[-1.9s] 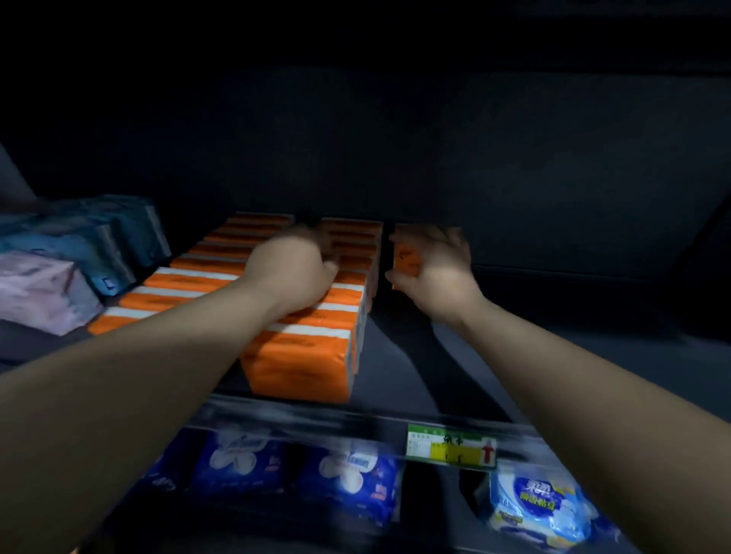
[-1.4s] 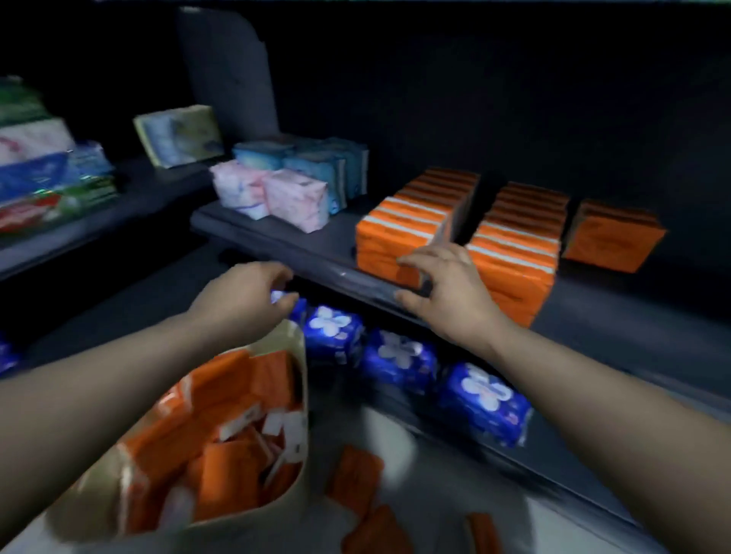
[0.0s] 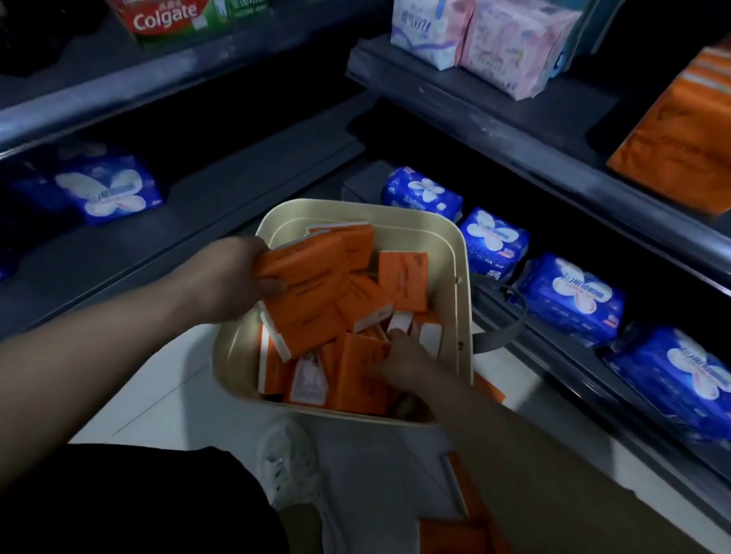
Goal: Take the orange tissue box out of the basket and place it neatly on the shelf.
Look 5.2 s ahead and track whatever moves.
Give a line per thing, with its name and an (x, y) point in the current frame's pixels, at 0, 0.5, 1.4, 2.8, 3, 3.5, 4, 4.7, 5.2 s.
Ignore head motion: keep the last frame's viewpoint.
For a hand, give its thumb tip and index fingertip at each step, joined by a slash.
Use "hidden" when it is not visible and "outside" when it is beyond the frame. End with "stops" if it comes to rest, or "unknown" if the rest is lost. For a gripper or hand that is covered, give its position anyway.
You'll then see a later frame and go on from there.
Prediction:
orange tissue pack: (306, 274) (290, 272) outside outside outside outside outside outside hidden
orange tissue pack: (363, 372) (350, 373) outside outside outside outside outside outside outside
left hand: (285, 283)/(274, 265) (272, 278)/(263, 260) outside outside outside outside outside outside (332, 268)/(318, 253)
right hand: (360, 366)/(375, 337) (343, 380)/(357, 349) outside outside outside outside outside outside (491, 257)/(487, 232)

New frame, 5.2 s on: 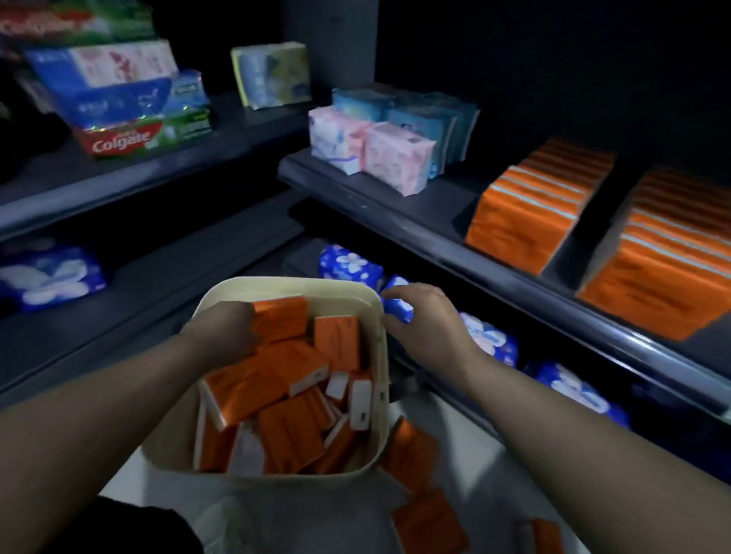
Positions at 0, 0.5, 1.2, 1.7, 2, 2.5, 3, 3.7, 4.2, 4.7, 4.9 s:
orange tissue pack: (242, 388) (245, 391) (203, 351) (202, 331) (269, 282) outside outside outside outside stops
orange tissue pack: (297, 366) (297, 366) (291, 364) (302, 356) (370, 302) outside outside outside outside outside outside
left hand: (261, 335)/(250, 324) (245, 392)/(244, 358) (207, 358)/(199, 334) (207, 338)/(182, 330) (270, 271)/(238, 274) (617, 182)/(563, 176) outside outside outside (726, 236)/(704, 224) (727, 234)/(706, 223)
right hand: (383, 316)/(381, 296) (329, 345)/(327, 327) (304, 361)/(325, 352) (306, 343)/(321, 329) (381, 296)/(393, 277) outside outside outside outside outside outside

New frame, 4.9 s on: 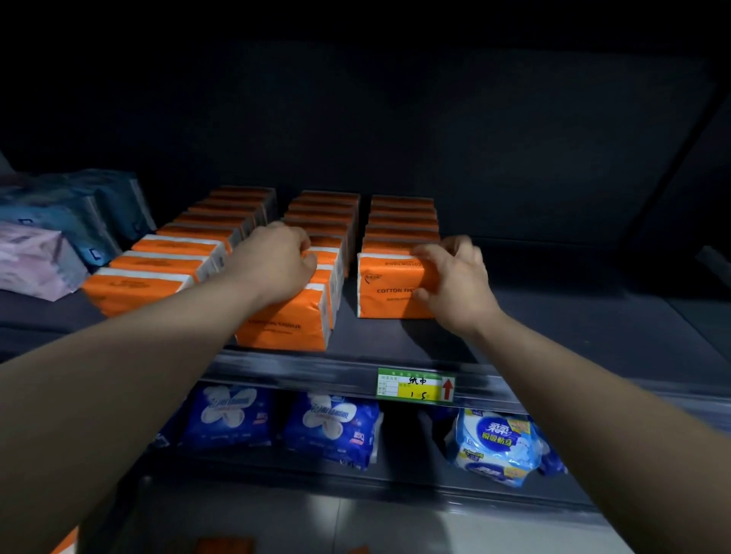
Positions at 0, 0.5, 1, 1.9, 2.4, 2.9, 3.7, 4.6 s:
orange tissue pack: outside outside outside outside outside outside (242, 234) (410, 302)
orange tissue pack: (44, 512) (44, 512) (44, 512) (32, 521) (73, 506) outside (414, 218) (515, 246)
left hand: (315, 247)/(309, 240) (229, 286)/(228, 272) outside outside outside outside (235, 233)/(210, 209) (391, 292)/(381, 260)
right hand: (416, 287)/(413, 246) (309, 304)/(308, 252) outside (11, 513)/(36, 470) (46, 526)/(95, 480) outside (401, 212)/(438, 199) (510, 239)/(539, 230)

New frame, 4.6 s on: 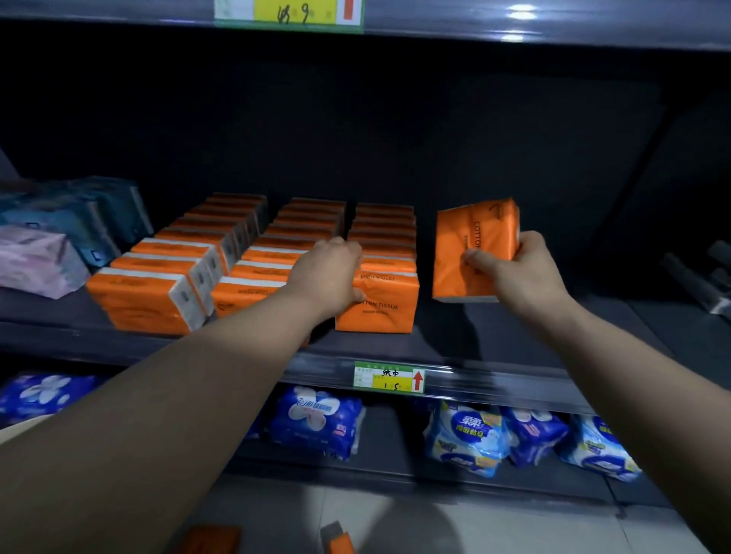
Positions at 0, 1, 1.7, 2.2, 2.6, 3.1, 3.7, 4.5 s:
orange tissue pack: (379, 299) (348, 280) (348, 280) (348, 280) hidden hidden hidden hidden
orange tissue pack: (474, 250) (362, 307) (358, 318) (376, 320) stops
left hand: (367, 292)/(358, 263) (298, 284)/(283, 275) (289, 280)/(283, 270) (40, 355)/(50, 348) outside outside outside outside
right hand: (469, 244)/(498, 237) (375, 319)/(363, 266) (368, 322)/(362, 262) (161, 347)/(154, 300) outside outside outside outside

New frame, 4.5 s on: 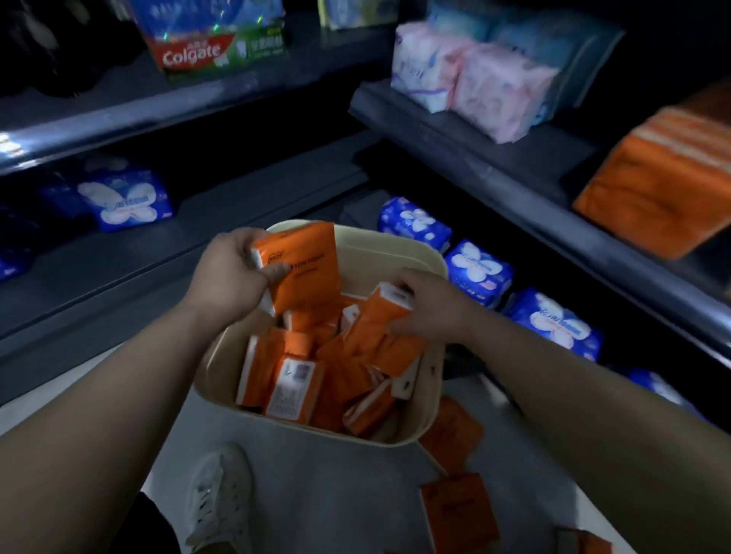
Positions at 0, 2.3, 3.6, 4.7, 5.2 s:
orange tissue pack: (299, 266) outside outside hidden hidden
orange tissue pack: (383, 329) outside outside hidden hidden
left hand: (290, 263)/(276, 234) outside outside (391, 249)/(377, 228) (313, 363)/(304, 340)
right hand: (385, 327)/(390, 293) outside outside (509, 263)/(515, 214) (356, 311)/(359, 290)

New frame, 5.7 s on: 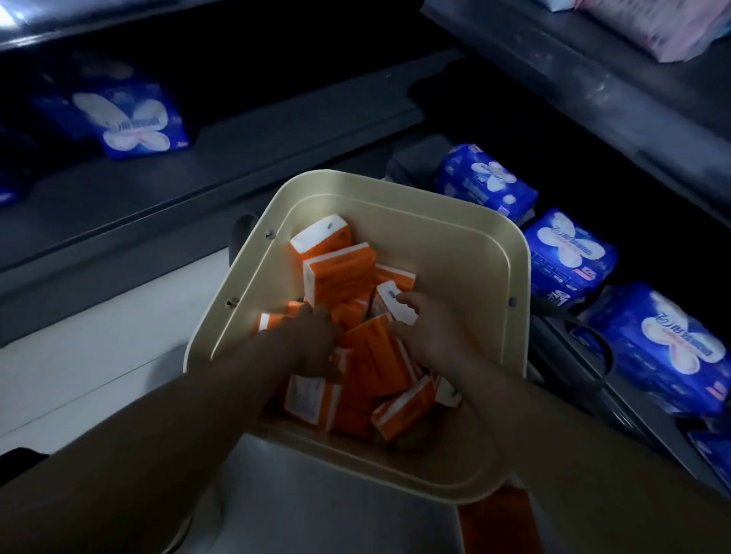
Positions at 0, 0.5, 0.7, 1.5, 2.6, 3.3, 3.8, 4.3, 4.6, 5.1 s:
orange tissue pack: (311, 394) (309, 298) (306, 297) hidden hidden hidden hidden hidden hidden hidden
left hand: (343, 378)/(341, 339) (315, 289)/(304, 268) (306, 282)/(306, 252) outside unknown
right hand: (389, 318)/(397, 289) (383, 331)/(386, 304) (382, 336)/(397, 303) unknown

